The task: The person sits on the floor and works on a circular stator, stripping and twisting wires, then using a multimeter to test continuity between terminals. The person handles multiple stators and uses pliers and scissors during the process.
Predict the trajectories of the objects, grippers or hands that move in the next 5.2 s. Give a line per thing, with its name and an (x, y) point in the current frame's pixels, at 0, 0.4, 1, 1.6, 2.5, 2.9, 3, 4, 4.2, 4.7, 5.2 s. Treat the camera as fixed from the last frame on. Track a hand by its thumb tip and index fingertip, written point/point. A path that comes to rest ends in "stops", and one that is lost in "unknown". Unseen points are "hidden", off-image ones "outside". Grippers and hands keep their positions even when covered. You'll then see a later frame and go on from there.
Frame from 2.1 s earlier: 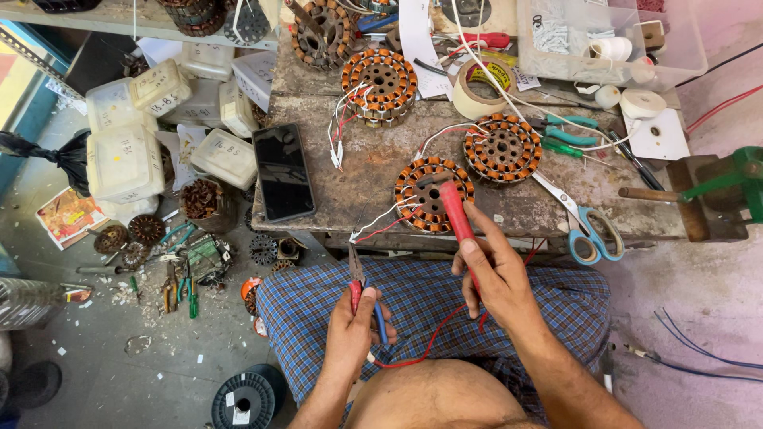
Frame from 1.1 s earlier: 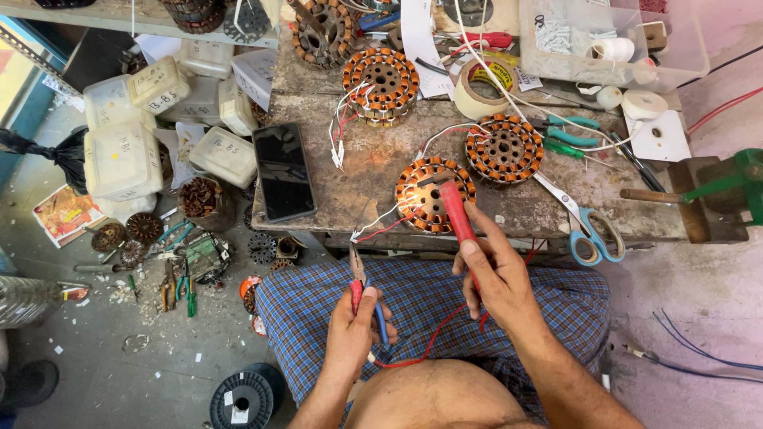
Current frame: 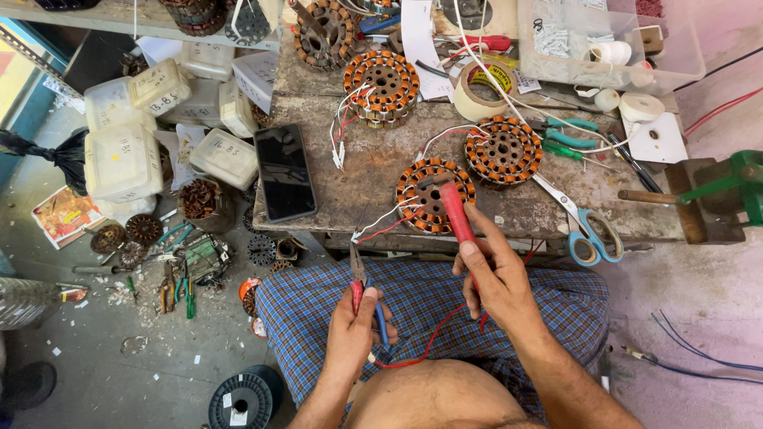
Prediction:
red-handled test probe: (457, 216) (456, 215) (462, 217) (473, 232) stops
right hand: (466, 247)/(468, 207) (466, 246)/(469, 206) (470, 248)/(472, 208) (483, 264)/(485, 225) stops

